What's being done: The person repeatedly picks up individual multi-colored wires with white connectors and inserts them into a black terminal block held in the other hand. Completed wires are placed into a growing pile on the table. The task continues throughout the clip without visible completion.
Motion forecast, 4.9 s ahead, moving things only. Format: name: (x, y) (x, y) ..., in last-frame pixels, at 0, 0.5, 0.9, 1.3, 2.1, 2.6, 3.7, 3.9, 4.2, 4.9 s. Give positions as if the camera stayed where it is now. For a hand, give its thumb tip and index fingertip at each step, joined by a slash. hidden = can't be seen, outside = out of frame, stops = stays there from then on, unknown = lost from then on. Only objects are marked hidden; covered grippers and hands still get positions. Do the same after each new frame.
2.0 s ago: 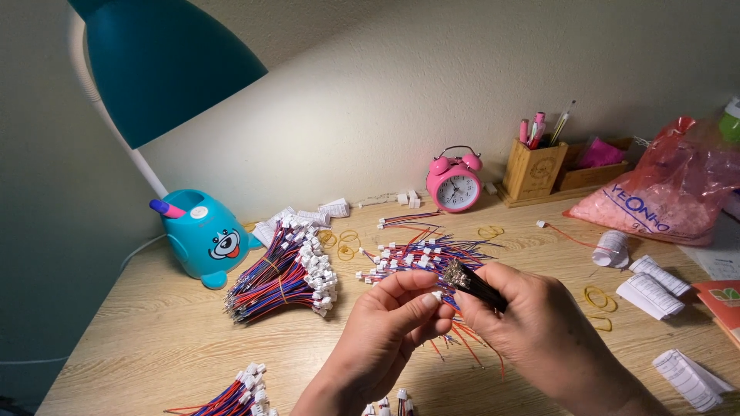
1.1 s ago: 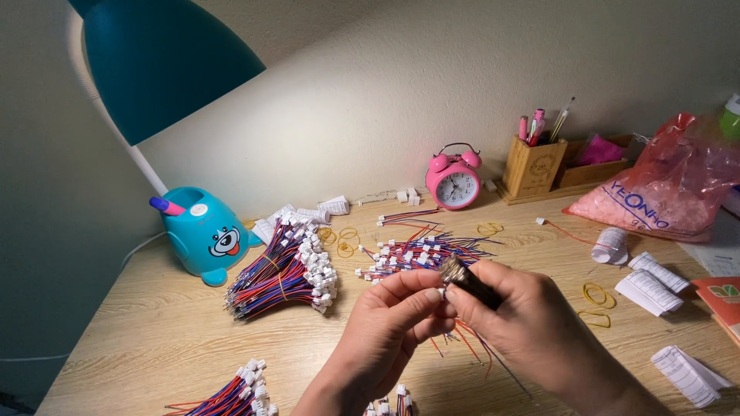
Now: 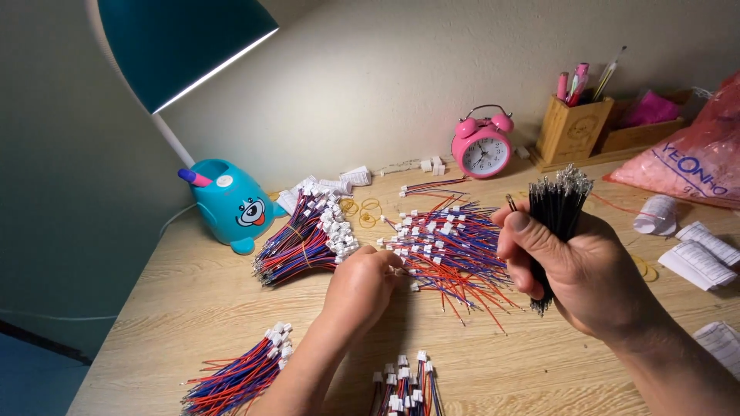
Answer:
bundle of black wires: (553, 235) (533, 247) (525, 248) (519, 247) (516, 236) (522, 237) (512, 245) (506, 247) stops
colored wire with white connector: hidden (421, 251) (469, 235) (469, 243) (470, 251) (472, 260) (471, 254) (474, 256) (480, 261) (483, 264)
left hand: (395, 277)/(400, 267) (416, 253)/(419, 256) (458, 236)/(463, 227) (463, 238)/(464, 236) (464, 257)/(467, 239) (460, 259)/(460, 244) (466, 254)/(462, 236) (470, 256)/(468, 237) (472, 256)/(470, 240) (476, 260)/(474, 243)
right hand: (511, 215)/(505, 245) (494, 225)/(488, 275) (483, 238)/(489, 260) (478, 240)/(495, 273) (489, 245)/(496, 257) (498, 248)/(503, 253) (495, 260)/(499, 249) (502, 265)/(511, 261) (499, 268)/(511, 265) (493, 262)/(506, 266)

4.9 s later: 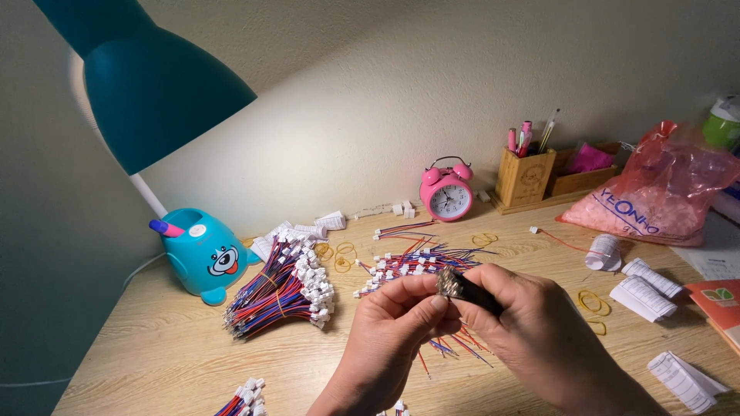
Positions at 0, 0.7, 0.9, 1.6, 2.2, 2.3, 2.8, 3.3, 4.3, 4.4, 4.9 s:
bundle of black wires: (469, 292) (564, 251) (562, 249) (578, 287) (411, 365) (408, 372) (399, 393) (412, 372) (392, 369) (389, 368) (400, 363)
bunch of red, blue and black wires with white connectors: (398, 409) (398, 409) (398, 409) outside outside outside outside outside outside outside outside
colored wire with white connector: (450, 307) outside outside hidden hidden hidden hidden hidden hidden hidden hidden
left hand: (443, 303)/(441, 287) outside outside outside/(356, 415) outside outside outside outside (366, 408)/(367, 411) (366, 411)/(361, 415) outside/(366, 372)
right hand: (459, 305)/(471, 308) (542, 227)/(518, 230) (532, 235)/(505, 233) (553, 244)/(518, 240) (410, 385)/(404, 385) (416, 390)/(419, 399) (412, 414)/outside (427, 395)/(422, 400) (379, 406)/(399, 371) (377, 412)/(395, 359) (388, 401)/(393, 360)

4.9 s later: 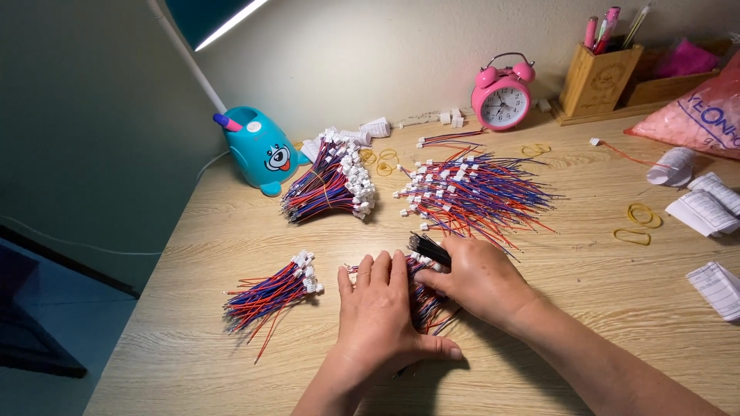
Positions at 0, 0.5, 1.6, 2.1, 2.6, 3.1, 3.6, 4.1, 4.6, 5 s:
bundle of black wires: (431, 250) (423, 265) (446, 246) (454, 241) (461, 238) (550, 191) (561, 200) (531, 198) (511, 208) (510, 207)
bunch of red, blue and black wires with white connectors: (419, 298) (418, 297) (423, 281) (413, 285) (296, 324) (280, 320) (274, 332) stops
colored wire with white connector: hidden hidden hidden hidden hidden hidden hidden (424, 203) (459, 188) (468, 195)
left hand: (464, 358)/(400, 253) (450, 344)/(396, 258) (434, 310)/(401, 270) (385, 295)/(395, 297) (282, 338)/(288, 308) (293, 337)/(281, 286) (403, 217)/(416, 204) (420, 214)/(414, 210) (455, 181)/(457, 180) (462, 187)/(462, 194)
right hand: (418, 277)/(425, 248) (414, 288)/(434, 271) (457, 265)/(447, 259) (470, 264)/(458, 256) (462, 253)/(467, 257) (523, 159)/(517, 173) (538, 169)/(526, 179) (499, 180)/(485, 196) (477, 194)/(488, 220) (475, 200)/(475, 212)

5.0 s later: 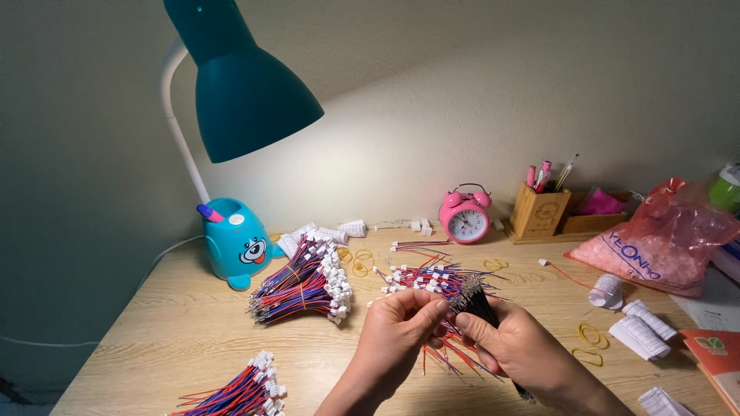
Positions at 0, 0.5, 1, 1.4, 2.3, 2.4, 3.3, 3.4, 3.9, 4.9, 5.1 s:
bundle of black wires: (488, 326) (490, 329) (484, 329) (474, 313) (460, 300) (447, 303) (445, 320) (444, 321) (446, 324) (440, 326) (439, 329)
colored wire with white connector: (450, 311) (444, 303) (448, 309) (444, 320) (429, 310) (420, 309) (429, 339) (429, 339) (430, 347) stops
left hand: (446, 304)/(445, 310) (434, 301)/(433, 308) (442, 305)/(442, 316) (438, 310)/(437, 322) (416, 305)/(418, 311) (407, 301)/(410, 304) (406, 321)/(415, 323) (408, 323)/(416, 325) stops
right hand: (456, 316)/(456, 328) (460, 304)/(469, 331) (454, 306)/(463, 330) (447, 323)/(450, 319) (442, 309)/(436, 300) (424, 301)/(427, 313) (423, 330)/(440, 344) (422, 331)/(439, 346) (433, 340)/(440, 345) stops

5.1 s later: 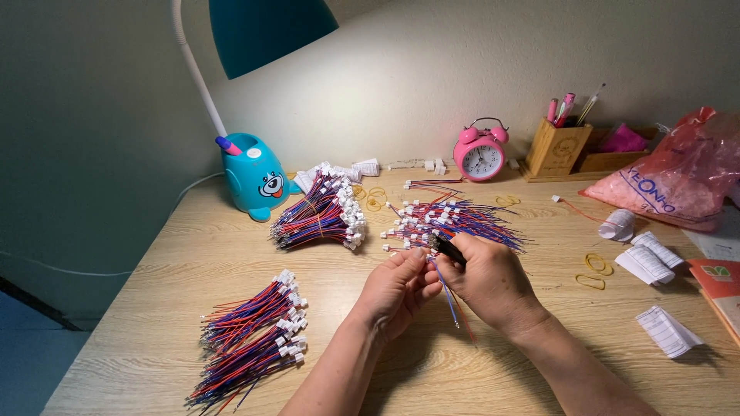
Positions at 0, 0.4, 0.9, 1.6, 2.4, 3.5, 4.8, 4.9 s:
bundle of black wires: (449, 250) (455, 247) (451, 252) (453, 248) (454, 246) (470, 263) (511, 241) (512, 242)
colored wire with white connector: (436, 267) (440, 267) (443, 269) (441, 265) (441, 264) (443, 264) (409, 312) (409, 312)
left hand: (422, 250)/(428, 253) (425, 251)/(429, 254) (431, 252)/(431, 253) (429, 247)/(432, 250) (428, 247)/(432, 249) (431, 254)/(431, 247) (385, 254)/(383, 250) (386, 255)/(385, 255)
right hand: (445, 257)/(452, 263) (442, 264)/(452, 272) (443, 264)/(451, 272) (437, 258)/(449, 272) (430, 248)/(442, 264) (439, 251)/(448, 263) (491, 208)/(489, 237) (490, 206)/(488, 237)

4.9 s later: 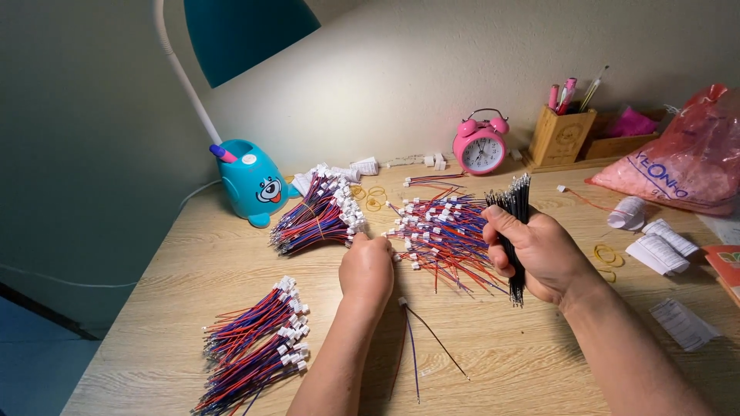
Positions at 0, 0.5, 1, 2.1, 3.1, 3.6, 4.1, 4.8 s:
bundle of black wires: (513, 238) (500, 251) (487, 247) (472, 231) (461, 238) (459, 240) (519, 227) (517, 233)
colored wire with white connector: hidden (422, 224) (450, 236) (448, 250) (445, 250) (449, 256) (410, 272) (405, 350)
left hand: (387, 255)/(386, 255) (418, 224)/(410, 214) (442, 231)/(443, 225) (438, 243)/(442, 235) (433, 239)/(438, 235) (440, 241)/(443, 238) (405, 257)/(407, 256) (413, 266)/(407, 253)
right hand: (489, 202)/(488, 234) (464, 221)/(470, 251) (448, 231)/(461, 253) (462, 244)/(467, 248) (462, 250)/(470, 253) (458, 247)/(466, 254) (489, 196)/(480, 211) (493, 190)/(489, 237)

